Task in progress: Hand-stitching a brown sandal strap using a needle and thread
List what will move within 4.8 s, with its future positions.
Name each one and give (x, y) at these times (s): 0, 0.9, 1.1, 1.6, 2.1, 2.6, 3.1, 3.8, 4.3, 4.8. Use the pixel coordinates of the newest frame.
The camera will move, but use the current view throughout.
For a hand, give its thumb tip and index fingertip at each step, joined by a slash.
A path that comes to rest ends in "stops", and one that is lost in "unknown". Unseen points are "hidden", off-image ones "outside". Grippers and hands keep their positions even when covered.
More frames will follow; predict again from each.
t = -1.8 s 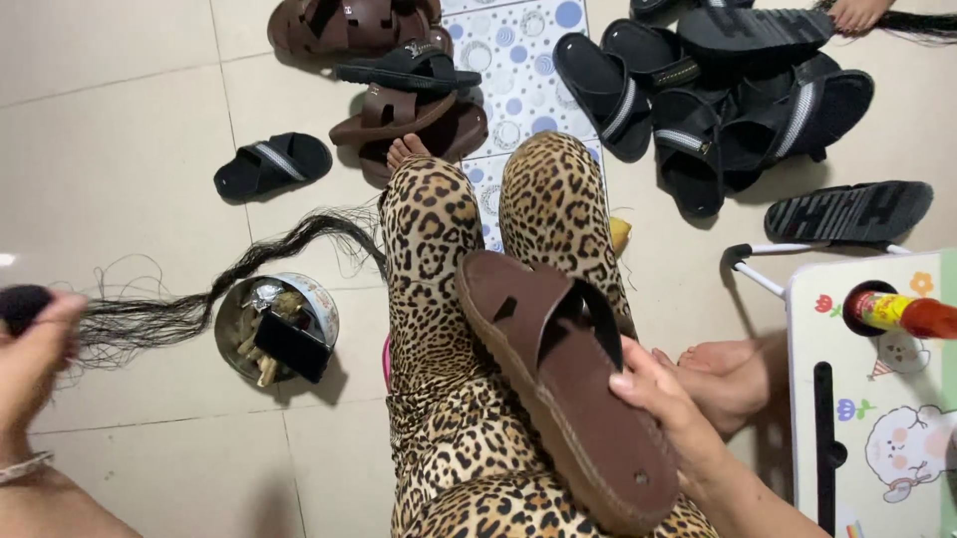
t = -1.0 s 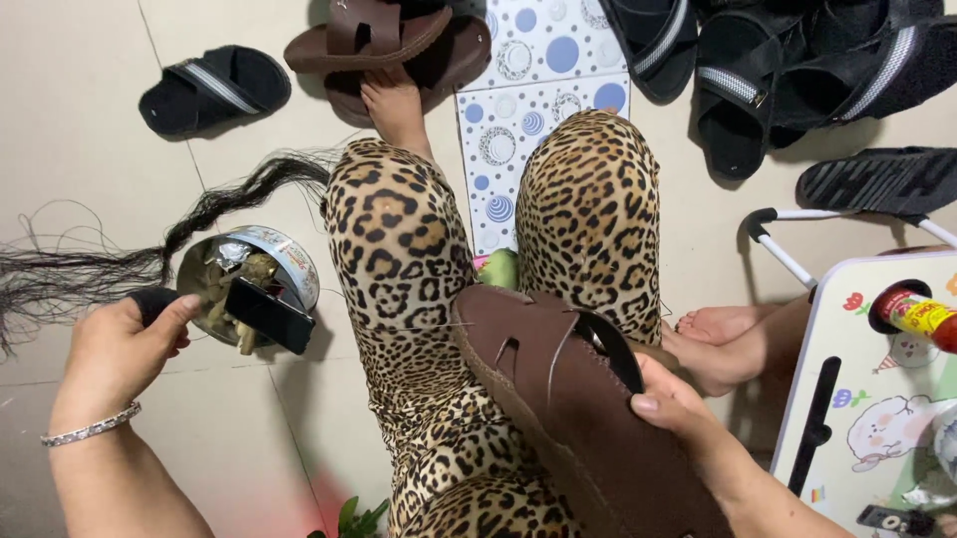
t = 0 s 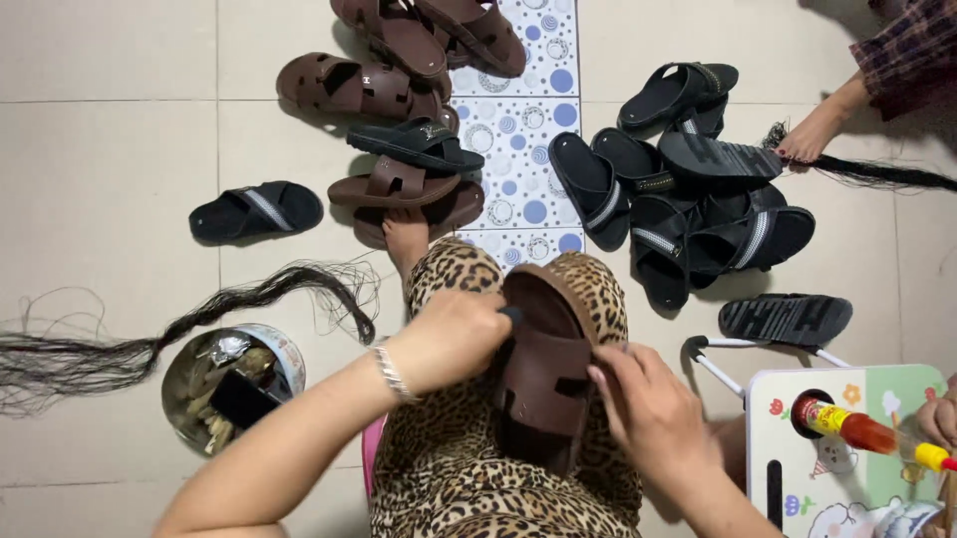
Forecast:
brown slide sandal: (544, 366) (532, 354) (536, 350) (552, 343) (542, 341) (542, 341) (542, 341) (542, 341) (547, 348) (549, 350)
wooden-handled stitching awl: (639, 372) (654, 417) (642, 393) (661, 375) (607, 366) (618, 373) (630, 380) (638, 375) (643, 372) (617, 357)
left hand: (481, 335)/(483, 332) (529, 330)/(560, 312) (530, 311)/(539, 293) (528, 287)/(543, 265) (414, 273)/(426, 257) (435, 321)/(440, 272) (487, 230)/(510, 247) (405, 237)/(392, 213) (564, 309)/(565, 288) (573, 296)/(566, 291)
right hand: (594, 374)/(600, 345) (674, 454)/(636, 400) (626, 408)/(619, 366) (627, 382)/(624, 378) (610, 346)/(599, 334) (941, 379)/(950, 377) (613, 398)/(601, 403) (678, 357)/(668, 309) (647, 408)/(605, 358) (620, 376)/(611, 341)

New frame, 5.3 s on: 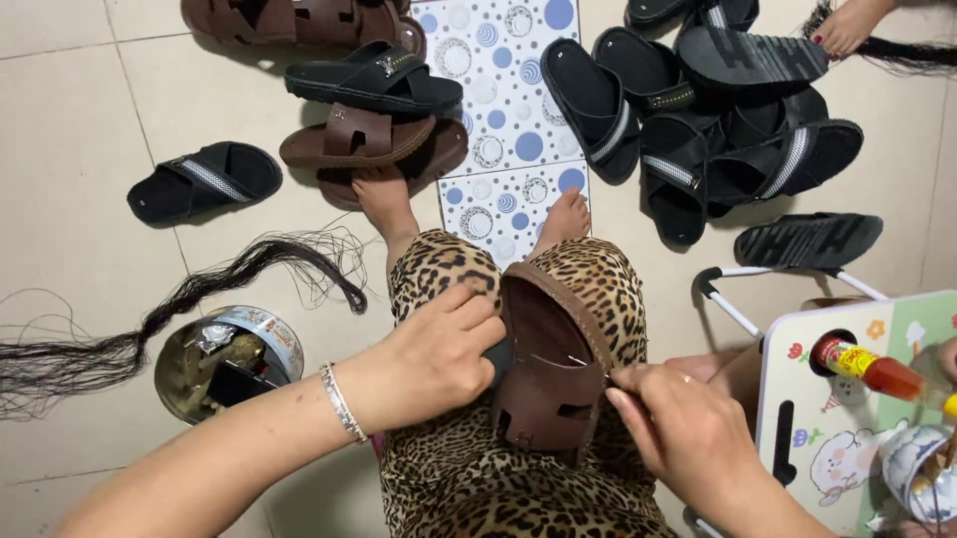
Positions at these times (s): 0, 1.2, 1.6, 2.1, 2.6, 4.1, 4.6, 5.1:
brown slide sandal: (550, 363) (559, 377) (564, 382) (533, 361) (533, 361) (533, 361) (548, 352) (538, 330)
wooden-handled stitching awl: (625, 383) (637, 393) (650, 391) (694, 376) (655, 456) (645, 340) (639, 366) (600, 355)
thin stitching thread: (550, 362) (574, 380) (571, 389) (538, 339) (531, 361) (517, 349) hidden hidden
left hand: (492, 373)/(474, 374) (541, 359)/(549, 348) (550, 381)/(555, 371) (512, 313)/(514, 304) (502, 340)/(508, 320) (166, 143)/(203, 192) (566, 398)/(524, 367) (558, 366)/(531, 371)
right hand: (619, 393)/(630, 384) (620, 401)/(634, 369) (670, 431)/(635, 379) (678, 384)/(663, 401) (628, 490)/(631, 485) (628, 316)/(618, 350) (638, 396)/(593, 350) (588, 377)/(584, 328)

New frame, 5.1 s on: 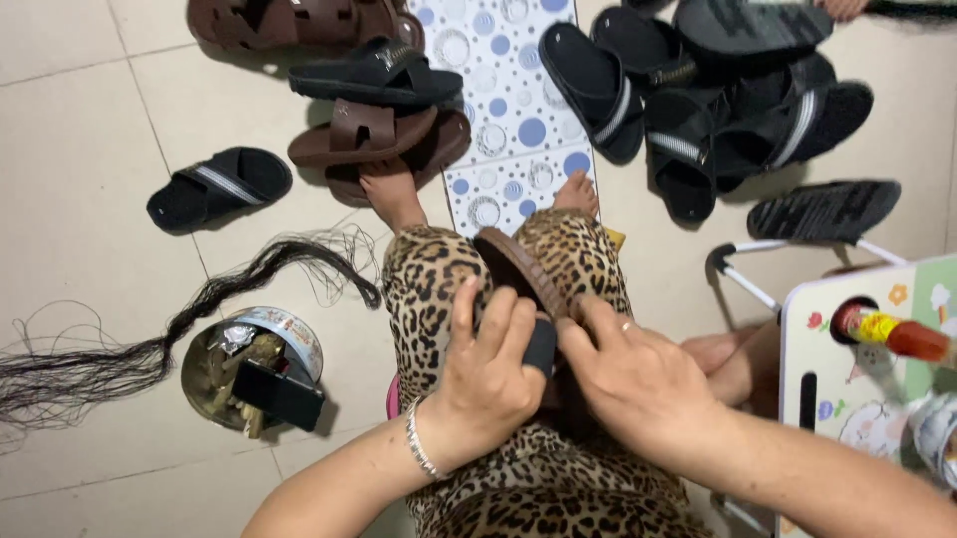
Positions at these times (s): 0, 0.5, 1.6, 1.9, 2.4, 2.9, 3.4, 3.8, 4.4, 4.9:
brown slide sandal: (535, 321) (532, 348) (532, 345) (532, 345) (532, 345) (532, 345) (532, 345) (536, 362) (537, 356) (541, 343)
wooden-handled stitching awl: (598, 344) (603, 363) (618, 371) (626, 371) (640, 371) (661, 350) (640, 357) (648, 356) (608, 354) (617, 369)
left hand: (554, 356)/(527, 361) (533, 374)/(551, 368) (460, 317)/(484, 295) (286, 238)/(294, 212) (504, 455)/(511, 416) (474, 278)/(410, 290) (389, 268)/(363, 213) (538, 322)/(524, 302) (527, 330)/(521, 302) (518, 342)/(542, 336)
right hand: (587, 367)/(582, 317) (591, 384)/(597, 349) (605, 347)/(593, 337) (901, 217)/(908, 216) (605, 382)/(588, 345) (639, 329)/(652, 378) (646, 378)/(602, 333) (656, 395)/(597, 338) (601, 371)/(602, 344) (611, 387)/(616, 356)

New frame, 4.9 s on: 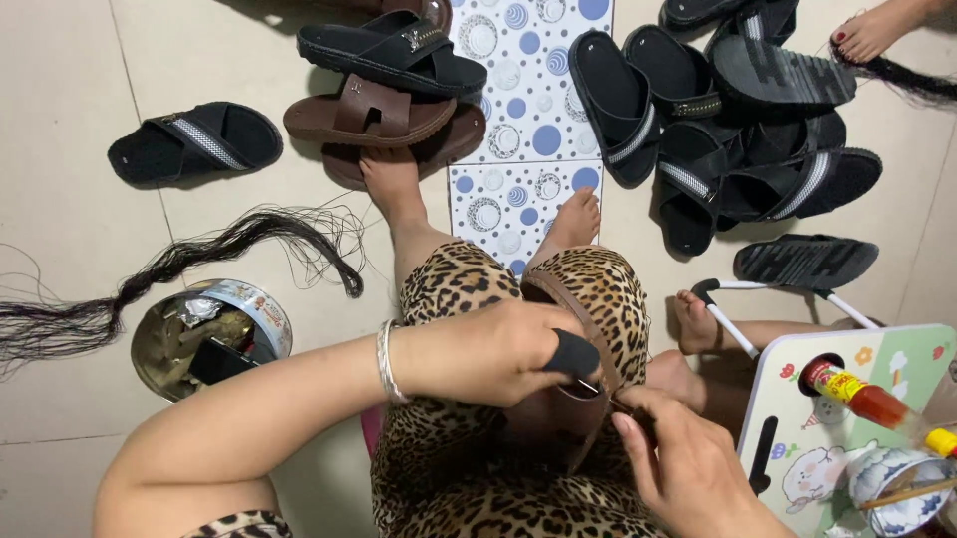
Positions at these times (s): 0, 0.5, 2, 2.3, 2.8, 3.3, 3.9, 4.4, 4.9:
brown slide sandal: (562, 374) (554, 381) (548, 365) (548, 365) (548, 365) (555, 360) (548, 348) (573, 355) (570, 347)
wooden-handled stitching awl: (631, 407) (761, 460) hidden (648, 399) (735, 338) (648, 381) (594, 370) (617, 384) (613, 377)
thin stitching thread: (577, 395) (564, 394) hidden (552, 184) hidden hidden hidden (587, 364) (590, 362)
left hand: (555, 382)/(582, 380) (535, 372)/(529, 367) (498, 227)/(536, 262) (507, 72)/(527, 132) (383, 202)/(374, 202) (561, 385)/(533, 390) (554, 374)/(541, 382) (562, 426)/(576, 399) (586, 393)/(610, 372)
right hand: (623, 424)/(632, 394) (741, 481)/(707, 413) (766, 310)/(782, 281) (623, 419)/(617, 428) (705, 339)/(701, 282) (661, 422)/(605, 361) (589, 388)/(585, 349) (600, 388)/(610, 356) (608, 390)/(606, 355)

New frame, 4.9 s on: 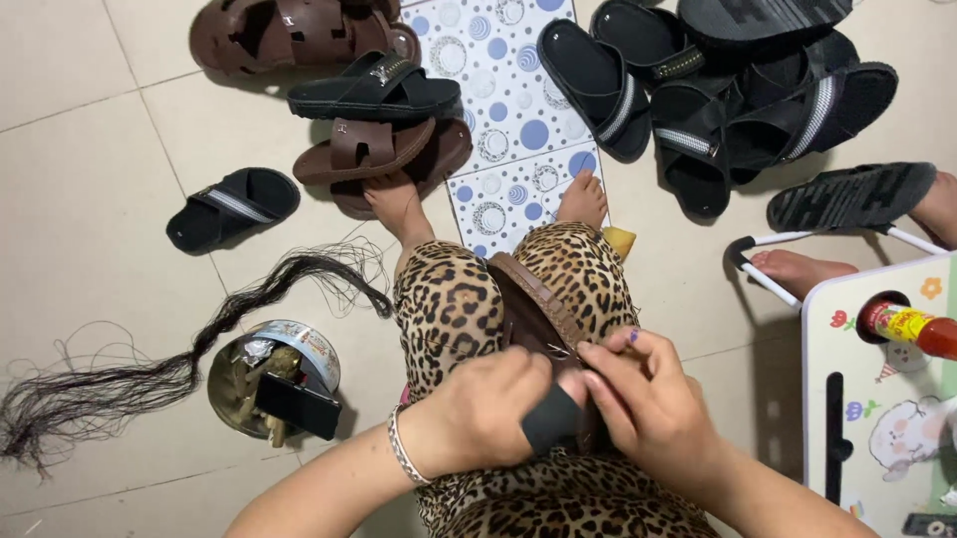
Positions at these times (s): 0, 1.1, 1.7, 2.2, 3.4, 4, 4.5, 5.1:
wooden-handled stitching awl: (601, 368) (635, 371) (640, 370) (606, 370) (723, 403) (653, 363) (643, 372) (630, 382)
thin stitching thread: (556, 356) (537, 358) (527, 324) (548, 354) (540, 360) (528, 353) (527, 342) (535, 361)
left hand: (558, 387)/(575, 363) (487, 356)/(488, 358) (557, 388)/(537, 351) (516, 327)/(518, 319) (525, 335)/(535, 319) (452, 318)/(469, 296) (234, 272)/(238, 290) (429, 363)/(477, 373)
right hand: (599, 381)/(590, 346) (644, 398)/(614, 356) (647, 403)/(593, 347) (595, 382)/(592, 353) (663, 428)/(683, 425) (624, 359)/(618, 346) (703, 292)/(705, 280) (616, 396)/(603, 367)

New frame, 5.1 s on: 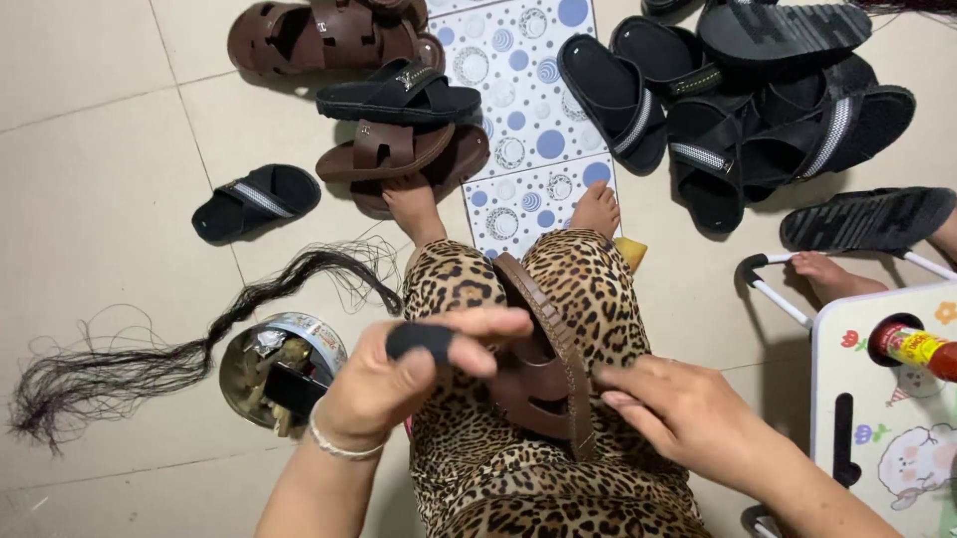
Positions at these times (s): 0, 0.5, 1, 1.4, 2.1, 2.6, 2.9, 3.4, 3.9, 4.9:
brown slide sandal: (541, 359) (541, 359) (530, 369) (532, 372) (528, 365) (532, 352) (533, 346) (523, 350) stops
wooden-handled stitching awl: (628, 389) (690, 357) (640, 362) (656, 366) (613, 368) (620, 377) (651, 379) (674, 401) (674, 375) (674, 320)
thin stitching thread: (535, 362) (514, 349) (526, 358) (530, 358) (542, 365) (550, 371) (540, 365) (526, 357) (539, 346) (525, 357)
left hand: (433, 355)/(479, 367) (360, 240)/(376, 279) (524, 332)/(533, 288) (538, 335)/(521, 318) (514, 337)/(509, 329) (525, 363)/(530, 360) (521, 367)/(515, 363) (484, 327)/(486, 306) (444, 393)/(416, 407) (509, 254)/(492, 218)
right hand: (613, 402)/(602, 373) (665, 335)/(672, 350) (654, 395)/(592, 352) (677, 409)/(601, 352) (607, 382)/(625, 370) (615, 392)/(615, 363) (669, 426)/(621, 369) (642, 411)/(644, 430) (926, 177)/(934, 174) (664, 304)/(642, 344)

